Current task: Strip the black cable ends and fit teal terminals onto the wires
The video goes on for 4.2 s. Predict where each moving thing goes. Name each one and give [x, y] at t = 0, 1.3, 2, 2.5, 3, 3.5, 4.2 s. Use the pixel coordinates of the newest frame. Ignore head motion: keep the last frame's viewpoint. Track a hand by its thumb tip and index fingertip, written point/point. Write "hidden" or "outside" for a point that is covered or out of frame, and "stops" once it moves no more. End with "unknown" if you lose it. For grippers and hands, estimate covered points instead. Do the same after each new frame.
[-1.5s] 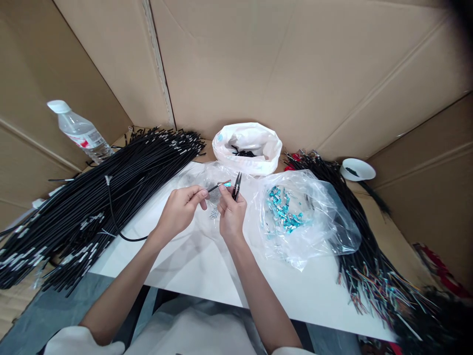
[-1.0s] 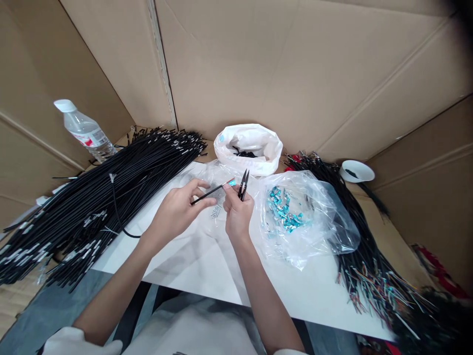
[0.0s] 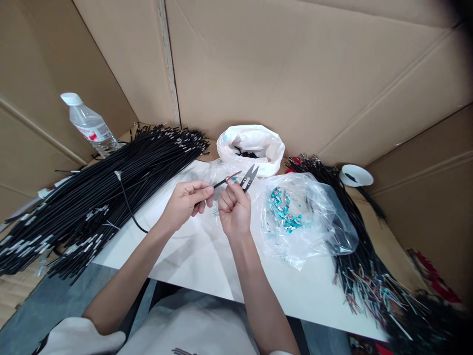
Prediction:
black cable with stripped end: [144, 231] [142, 217] [155, 213] [167, 215] [172, 210] stops
black thread snips: [248, 179] [253, 184] [253, 183] [266, 183] [245, 202] [239, 201] [240, 200]
left hand: [218, 189]/[214, 198] [239, 178]/[238, 183] [223, 176]/[220, 182] [224, 197]/[224, 192] [219, 190]/[220, 190] stops
right hand: [228, 179]/[238, 192] [229, 182]/[240, 197] [226, 186]/[238, 197] [239, 181]/[248, 194] [247, 199]/[234, 218] [239, 194]/[230, 214] [241, 195]/[235, 215]

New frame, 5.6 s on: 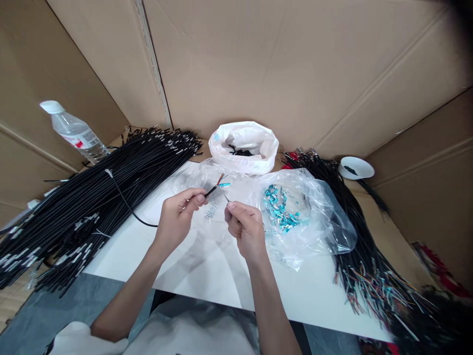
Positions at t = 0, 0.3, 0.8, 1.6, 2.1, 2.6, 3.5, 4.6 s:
black cable with stripped end: [151, 225] [149, 226] [151, 225] [150, 219] [160, 187] [167, 184] [166, 187] [162, 185]
black thread snips: [228, 201] [232, 202] [233, 204] [242, 203] [259, 210] [236, 225] [235, 225] [223, 215]
left hand: [204, 196]/[208, 195] [205, 195]/[209, 196] [206, 196]/[209, 197] [201, 195]/[204, 199] [185, 199]/[198, 208] [187, 203]/[201, 211] [189, 210]/[203, 218] [185, 209]/[201, 217]
right hand: [229, 201]/[229, 222] [232, 202]/[235, 222] [232, 202]/[236, 221] [243, 200]/[238, 220] [253, 216]/[269, 229] [240, 228]/[252, 235] [237, 227]/[267, 233] [221, 223]/[250, 213]

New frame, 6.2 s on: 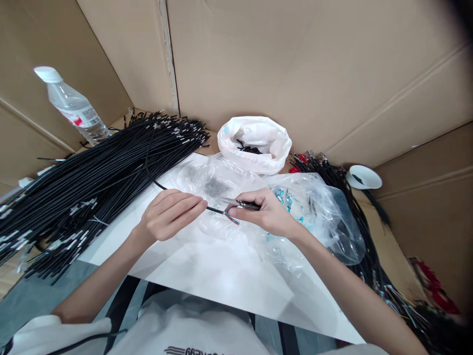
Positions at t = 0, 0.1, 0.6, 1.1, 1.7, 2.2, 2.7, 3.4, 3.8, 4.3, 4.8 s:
black cable with stripped end: [160, 185] [159, 186] [168, 184] [163, 177] [155, 185] [141, 201] [132, 216] [152, 223] [167, 226] [171, 231] [170, 233]
black thread snips: [242, 204] [240, 208] [241, 194] [243, 185] [245, 174] [242, 177] [254, 183] [287, 208] [308, 224] [308, 231] [324, 254]
left hand: [194, 209]/[209, 206] [194, 209]/[208, 207] [204, 206]/[213, 208] [204, 194]/[213, 194] [215, 185]/[221, 181] [219, 183]/[219, 179] [202, 166]/[205, 166] [234, 202]/[238, 202] [245, 219]/[252, 217] stops
right hand: [226, 216]/[235, 221] [225, 217]/[237, 223] [226, 209]/[232, 212] [228, 195]/[236, 204] [230, 172]/[234, 190] [228, 174]/[232, 193] [234, 186]/[237, 193] unknown

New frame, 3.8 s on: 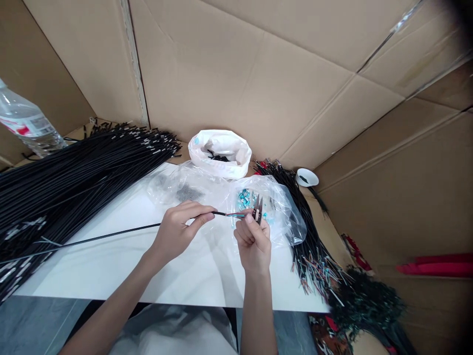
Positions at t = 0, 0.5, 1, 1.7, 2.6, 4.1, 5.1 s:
black cable with stripped end: [137, 229] [141, 234] [140, 235] [138, 242] [132, 246] [124, 220] [130, 223]
black thread snips: [257, 211] [260, 217] [269, 232] [258, 230] [241, 215] [252, 210] [253, 215]
left hand: [212, 216]/[218, 213] [213, 214]/[218, 213] [213, 217]/[220, 215] [212, 214]/[217, 213] [204, 217]/[209, 218] [206, 226]/[207, 226] [201, 215]/[204, 217]
right hand: [246, 214]/[242, 219] [242, 217]/[241, 221] [247, 215]/[248, 217] [239, 216]/[239, 215] [228, 214]/[225, 220] [235, 222]/[240, 226] [235, 216]/[230, 218]

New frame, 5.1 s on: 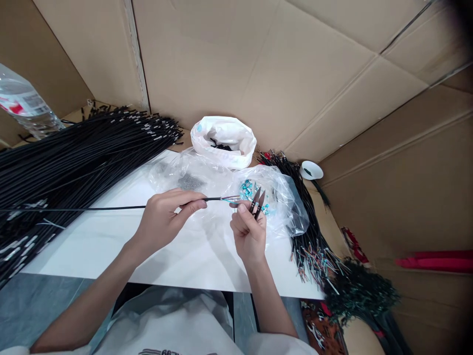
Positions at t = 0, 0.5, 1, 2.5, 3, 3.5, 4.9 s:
black cable with stripped end: [129, 207] [134, 194] [133, 192] [134, 200] [135, 197] [136, 200] [136, 195]
black thread snips: [256, 204] [256, 208] [239, 216] [223, 220] [240, 230] [238, 218] [234, 243]
left hand: [203, 202]/[206, 204] [202, 211]/[209, 209] [192, 215]/[202, 219] [177, 233]/[192, 235] [173, 230]/[190, 233] [170, 229]/[195, 235] [172, 227]/[195, 229]
right hand: [238, 204]/[233, 206] [230, 209]/[229, 210] [217, 226]/[219, 228] [211, 245]/[215, 245] [215, 239]/[225, 243] [229, 228]/[231, 242] [231, 246]/[230, 244]

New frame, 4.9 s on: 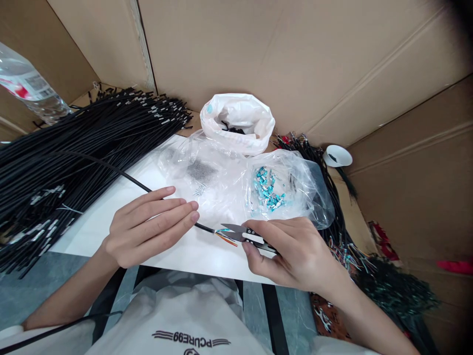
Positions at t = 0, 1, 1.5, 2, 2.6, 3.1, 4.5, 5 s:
black cable with stripped end: [138, 183] [142, 182] [135, 184] [134, 182] [137, 182] [141, 185] [134, 182] [133, 174]
black thread snips: [250, 238] [236, 236] [230, 230] [221, 227] [225, 234] [228, 236] [219, 236] [218, 235]
left hand: [180, 218]/[205, 222] [177, 219]/[196, 225] [179, 219]/[187, 227] [174, 213]/[189, 219] [180, 215]/[196, 223] [182, 218]/[203, 228] [193, 213]/[211, 222] [180, 210]/[202, 217]
right hand: [246, 242]/[245, 239] [235, 238]/[249, 239] [232, 230]/[244, 246] [221, 229]/[227, 232] [222, 234]/[222, 222] [223, 235]/[222, 245] [222, 242]/[217, 253] [228, 240]/[229, 251]

